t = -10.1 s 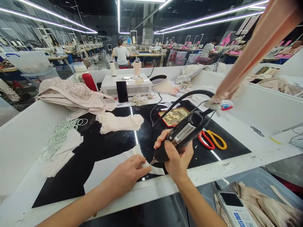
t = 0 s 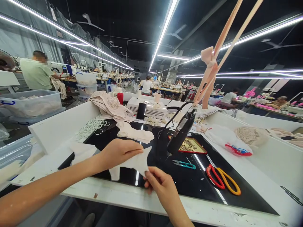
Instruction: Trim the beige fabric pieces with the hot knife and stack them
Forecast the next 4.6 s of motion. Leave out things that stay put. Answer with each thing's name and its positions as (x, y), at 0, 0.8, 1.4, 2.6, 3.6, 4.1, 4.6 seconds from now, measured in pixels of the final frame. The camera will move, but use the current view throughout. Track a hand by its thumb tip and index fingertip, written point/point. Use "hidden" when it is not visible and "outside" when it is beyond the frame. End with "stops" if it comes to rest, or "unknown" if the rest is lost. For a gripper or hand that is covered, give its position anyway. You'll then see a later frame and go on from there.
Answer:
black hot knife: (181, 132) (181, 132) (181, 132) (182, 136) (182, 148) (179, 149) (183, 149)
beige fabric piece with mesh: (130, 161) (132, 160) (132, 160) (126, 156) (131, 160) stops
left hand: (141, 152)/(141, 154) (141, 179)/(145, 172) (140, 173)/(144, 168) (140, 172)/(146, 168) (146, 178)/(143, 184) (147, 182)/(147, 182) (145, 178)/(142, 182)
right hand: (146, 169)/(141, 174) (157, 160)/(146, 150) (163, 164)/(152, 156) (166, 138)/(175, 135) (166, 152)/(174, 142) (163, 151)/(173, 141) (166, 152)/(176, 142)

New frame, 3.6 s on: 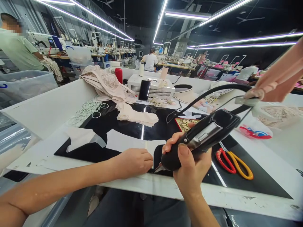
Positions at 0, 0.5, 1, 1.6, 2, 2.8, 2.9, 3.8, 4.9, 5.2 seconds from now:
black hot knife: (201, 137) (197, 137) (202, 138) (198, 136) (199, 136) (199, 136) (200, 136) (199, 135) (194, 134) (195, 134)
left hand: (149, 163)/(146, 168) (150, 167)/(150, 167) (148, 163)/(145, 166) (148, 164)/(148, 167) (153, 164)/(151, 165) (150, 160)/(153, 165) stops
right hand: (178, 142)/(189, 128) (173, 140)/(187, 127) (177, 141)/(191, 128) (174, 137)/(189, 128) (173, 139)/(189, 128) (173, 140)/(189, 130) (174, 139)/(189, 129) (175, 137)/(187, 133) (172, 135)/(183, 132) (172, 136)/(183, 131)

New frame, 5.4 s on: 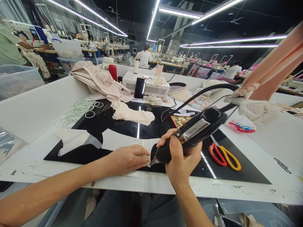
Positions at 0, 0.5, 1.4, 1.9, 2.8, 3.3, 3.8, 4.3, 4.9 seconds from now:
black hot knife: (192, 133) (220, 128) (205, 120) (200, 119) (204, 125) (206, 122) (193, 118) (199, 120) (201, 122)
left hand: (147, 165)/(151, 162) (143, 170)/(147, 168) (155, 155)/(160, 151) (155, 155)/(160, 151) (151, 150)/(153, 153) (143, 151)/(148, 152) stops
right hand: (170, 135)/(178, 133) (198, 126)/(206, 124) (188, 119)/(196, 118) (185, 119)/(193, 119) (184, 124)/(194, 121) (187, 122)/(196, 120) (176, 119)/(187, 113) (183, 120)/(194, 115) (183, 124)/(193, 118)

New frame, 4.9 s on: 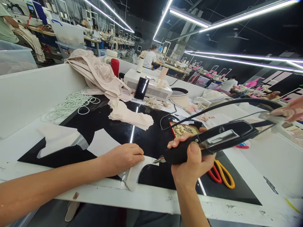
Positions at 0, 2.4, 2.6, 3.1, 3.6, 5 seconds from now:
black hot knife: (211, 141) (210, 144) (213, 150) (214, 155) (213, 154) (196, 132)
beige fabric piece with mesh: (118, 153) (123, 147) (125, 147) stops
left hand: (139, 158)/(143, 161) (131, 149)/(145, 153) (133, 153)/(143, 156) (143, 168)/(142, 163) (143, 192)/(151, 165) (143, 194)/(151, 166)
right hand: (189, 139)/(200, 134) (184, 143)/(194, 140) (187, 145)/(198, 146) (187, 150)/(200, 151) (186, 149)/(197, 149) (177, 129)/(186, 127)

